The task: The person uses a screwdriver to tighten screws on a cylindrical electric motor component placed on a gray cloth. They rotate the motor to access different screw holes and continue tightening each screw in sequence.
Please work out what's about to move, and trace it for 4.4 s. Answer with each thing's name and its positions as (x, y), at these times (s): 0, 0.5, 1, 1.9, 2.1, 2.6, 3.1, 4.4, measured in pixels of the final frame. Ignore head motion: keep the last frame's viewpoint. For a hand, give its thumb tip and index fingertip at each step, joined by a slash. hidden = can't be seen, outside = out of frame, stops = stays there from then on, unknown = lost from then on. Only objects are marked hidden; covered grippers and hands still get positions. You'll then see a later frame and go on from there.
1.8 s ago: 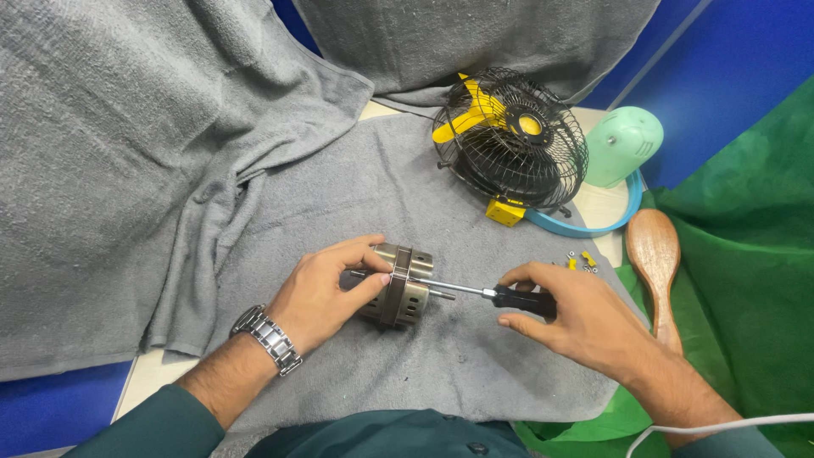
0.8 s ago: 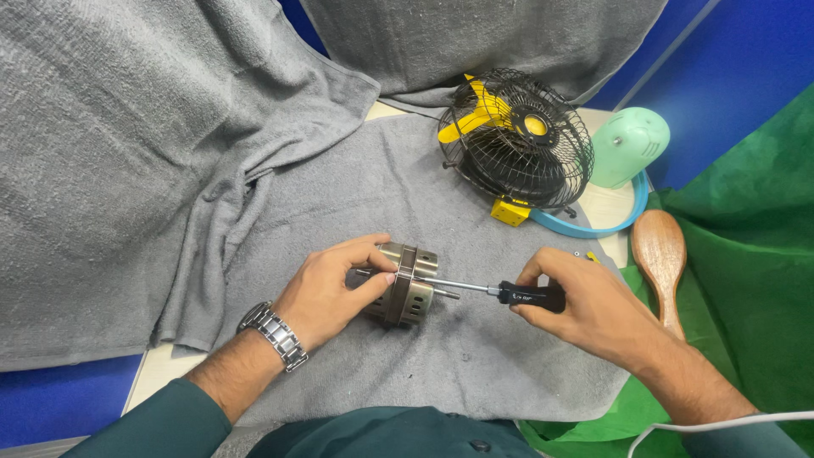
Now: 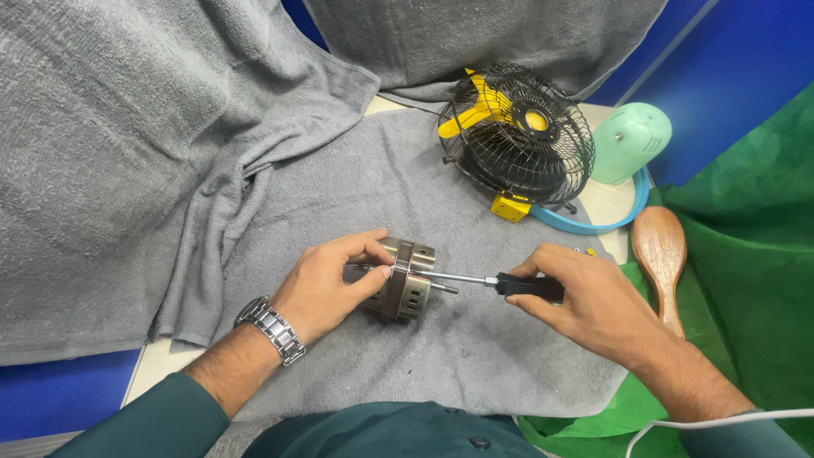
right hand: (513, 303)/(515, 275) (507, 311)/(511, 279) (507, 308)/(515, 293) (504, 311)/(513, 281) (506, 302)/(515, 281) (508, 315)/(514, 286) (503, 305)/(507, 287) (505, 303)/(508, 284)

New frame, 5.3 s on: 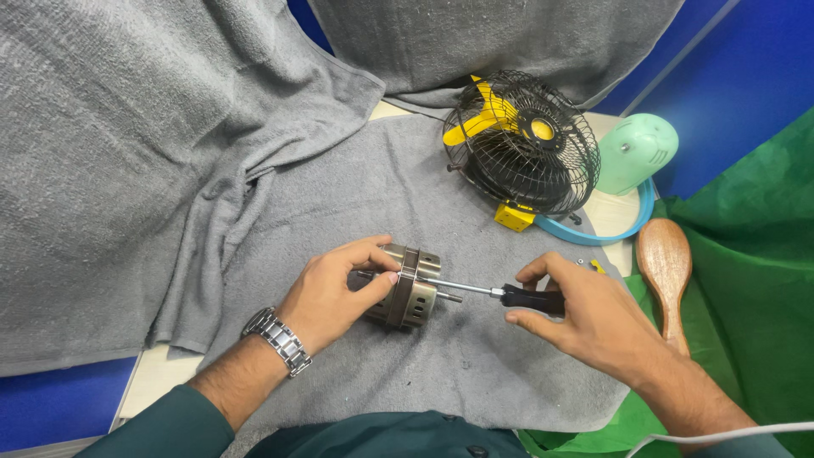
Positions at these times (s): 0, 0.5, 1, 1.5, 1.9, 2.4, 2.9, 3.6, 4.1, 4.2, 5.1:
right hand: (509, 318)/(523, 279) (514, 310)/(516, 288) (514, 309)/(521, 293) (517, 314)/(520, 286) (513, 305)/(514, 293) (512, 311)/(522, 286) (512, 319)/(522, 294) (512, 315)/(522, 289) (505, 313)/(512, 295) (508, 320)/(517, 290) (515, 312)/(518, 287)

